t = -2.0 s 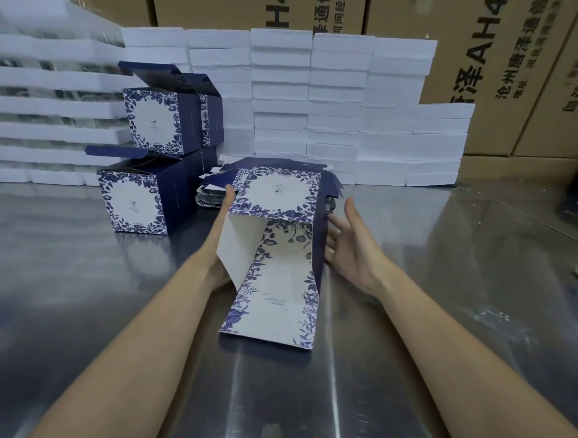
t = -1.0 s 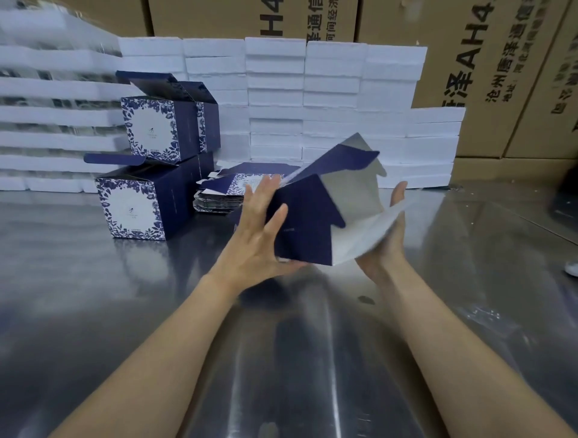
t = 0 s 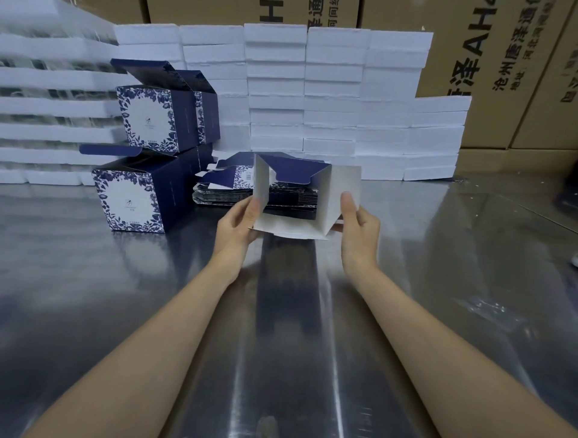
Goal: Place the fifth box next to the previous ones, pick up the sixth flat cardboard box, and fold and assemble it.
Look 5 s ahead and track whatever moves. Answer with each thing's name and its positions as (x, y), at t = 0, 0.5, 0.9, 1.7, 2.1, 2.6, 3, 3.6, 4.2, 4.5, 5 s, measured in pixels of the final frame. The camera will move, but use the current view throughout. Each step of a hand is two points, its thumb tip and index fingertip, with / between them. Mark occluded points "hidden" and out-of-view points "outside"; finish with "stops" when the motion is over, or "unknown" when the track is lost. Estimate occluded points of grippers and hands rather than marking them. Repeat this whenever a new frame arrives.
navy floral cardboard box: (296, 199) (291, 199) (275, 199) (291, 207) (302, 204) (312, 200) (311, 201) (319, 201) (325, 204) (328, 202) (308, 205)
left hand: (262, 196)/(263, 200) (243, 198)/(251, 221) (219, 203)/(234, 218) (255, 208)/(260, 213) (264, 216)/(267, 181) (277, 232)/(283, 188) (279, 231)/(283, 191) (294, 237)/(293, 201) (306, 239)/(299, 209) (305, 241)/(294, 192) (278, 213)/(271, 181)
right hand: (341, 192)/(333, 224) (351, 198)/(351, 186) (297, 243)/(299, 195) (335, 211)/(321, 194) (341, 204)/(323, 175) (339, 204)/(339, 169) (345, 195)/(358, 163) (325, 198)/(339, 164) (331, 198)/(345, 164) (351, 178)/(365, 157) (350, 181)/(351, 184)

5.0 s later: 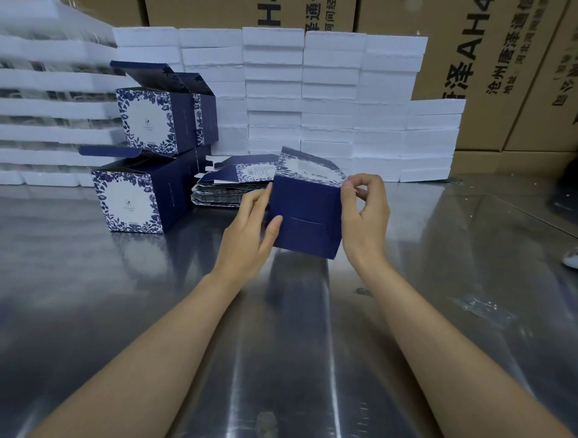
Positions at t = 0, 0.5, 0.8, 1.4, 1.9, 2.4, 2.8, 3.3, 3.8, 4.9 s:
navy floral cardboard box: (306, 206) (294, 212) (292, 209) (302, 208) (294, 215) (295, 222) (298, 235) (300, 239) (304, 239) (294, 235)
left hand: (276, 214)/(270, 182) (236, 225)/(235, 198) (235, 227)/(235, 203) (275, 230)/(253, 200) (282, 216)/(247, 185) (264, 198)/(274, 199) (256, 189)/(268, 215) (253, 193)/(264, 212) (257, 191)/(265, 176) (253, 193)/(265, 188)
right hand: (347, 182)/(347, 185) (346, 237)/(340, 225) (339, 228)/(335, 206) (343, 223)/(348, 206) (329, 211)/(312, 211) (340, 193)/(316, 195) (327, 197)/(324, 185) (333, 193)/(326, 208) (351, 181)/(332, 173) (335, 184)/(324, 172)

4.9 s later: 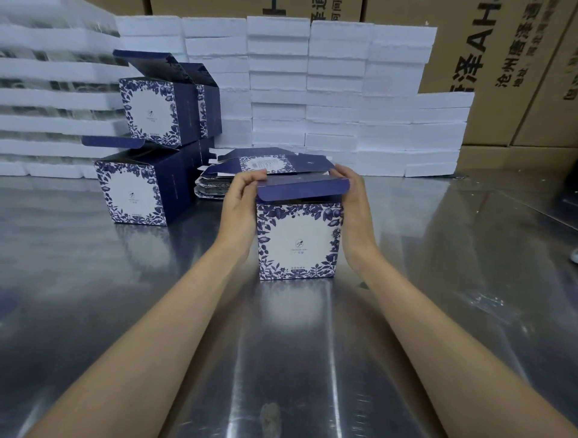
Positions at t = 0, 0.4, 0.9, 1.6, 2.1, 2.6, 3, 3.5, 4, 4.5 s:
navy floral cardboard box: (299, 228) (295, 222) (300, 226) (298, 228) (292, 229) (296, 223) (304, 222) (298, 204) (301, 218) (302, 220)
left hand: (257, 185)/(269, 180) (279, 195)/(267, 171) (288, 175)/(286, 178) (297, 180)/(295, 181) (291, 179)/(287, 180) (255, 159)/(268, 152) (268, 185)/(269, 185) (286, 208)/(258, 157) (299, 196)/(276, 179) (292, 181)/(273, 183)
right hand: (341, 176)/(330, 165) (319, 196)/(321, 182) (330, 172)/(318, 176) (314, 180)/(308, 183) (319, 182)/(315, 188) (330, 170)/(328, 164) (344, 184)/(339, 166) (315, 195)/(342, 156) (310, 185)/(327, 178) (314, 181)/(327, 180)

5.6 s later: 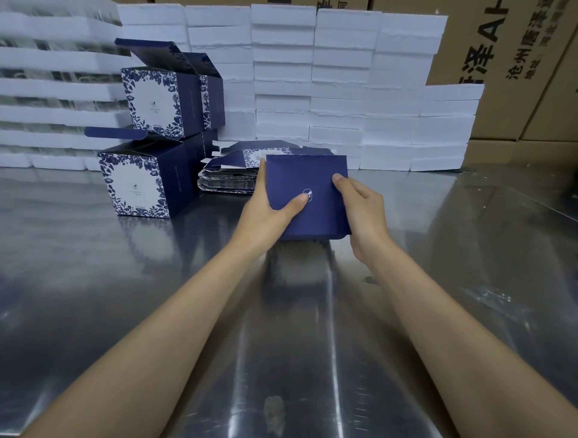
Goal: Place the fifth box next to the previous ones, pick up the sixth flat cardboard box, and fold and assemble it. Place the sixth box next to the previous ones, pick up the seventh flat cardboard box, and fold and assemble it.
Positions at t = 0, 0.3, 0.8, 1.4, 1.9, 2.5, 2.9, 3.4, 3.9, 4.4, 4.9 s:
navy floral cardboard box: (307, 197) (298, 196) (298, 190) (298, 211) (300, 211) (280, 203) (116, 55) (135, 110) (129, 105) stops
navy floral cardboard box: (264, 154) (264, 154) (264, 154) (264, 154) (264, 154) (264, 154) (264, 154) (264, 154) (264, 154) (250, 144) (247, 134)
left hand: (311, 192)/(283, 157) (301, 188)/(276, 163) (280, 174)/(250, 157) (275, 170)/(270, 170) (299, 188)/(301, 183) (320, 213)/(260, 166) (179, 75)/(80, 19) (162, 120)/(100, 66) (278, 220)/(274, 229) (283, 222)/(276, 232) (283, 217)/(276, 229)
right hand: (334, 177)/(326, 175) (330, 200)/(320, 174) (320, 187)/(325, 162) (320, 181)/(312, 182) (319, 185)/(312, 186) (314, 195)/(305, 179) (290, 212)/(275, 204) (286, 214)/(271, 213) (295, 209)/(284, 206) (285, 193)/(278, 167) (287, 179)/(271, 155)

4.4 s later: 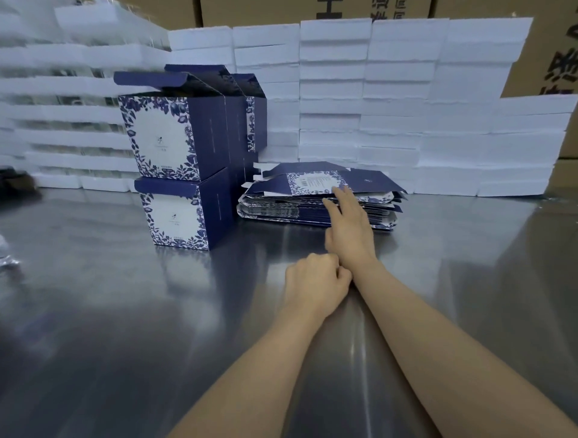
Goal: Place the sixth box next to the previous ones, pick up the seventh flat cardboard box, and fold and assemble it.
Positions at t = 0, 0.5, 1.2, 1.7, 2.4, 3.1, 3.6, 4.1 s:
navy floral cardboard box: (316, 182) (318, 175) (408, 186) (362, 246) (348, 279) (343, 222) (374, 199) (396, 157)
left hand: (337, 264)/(330, 277) (338, 257)/(329, 271) (279, 211)/(288, 202) (295, 214)/(331, 228) (305, 262)/(281, 246) (292, 204)/(289, 199) (366, 222)/(325, 182) (367, 239)/(270, 134)
right hand: (337, 226)/(329, 195) (342, 210)/(323, 183) (502, 143)/(518, 103) (346, 228)/(357, 195) (384, 264)/(406, 248) (391, 245)/(392, 207) (371, 248)/(401, 196) (383, 235)/(509, 163)

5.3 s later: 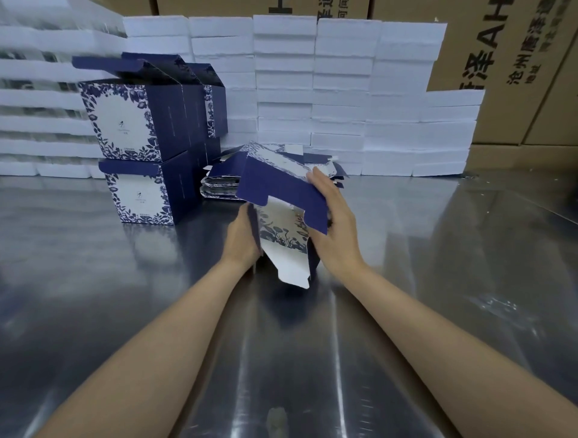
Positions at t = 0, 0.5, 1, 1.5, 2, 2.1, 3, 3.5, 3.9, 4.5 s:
navy floral cardboard box: (284, 203) (346, 157) (289, 166) (277, 158) (294, 194) (293, 196) (303, 192) (286, 199) (304, 192) (324, 198)
left hand: (260, 225)/(257, 217) (329, 220)/(291, 161) (306, 180)/(282, 184) (247, 187)/(250, 184) (250, 184)/(253, 196) (248, 184)/(250, 188) (284, 200)/(267, 168) (268, 203)/(203, 158) (269, 200)/(274, 184) (285, 227)/(295, 187)
right hand: (298, 212)/(310, 172) (345, 189)/(401, 150) (324, 200)/(364, 169) (319, 242)/(314, 182) (338, 198)/(343, 206) (349, 195)/(347, 197) (336, 198)/(350, 185) (330, 204)/(318, 175) (349, 176)/(329, 165) (351, 188)/(348, 167)

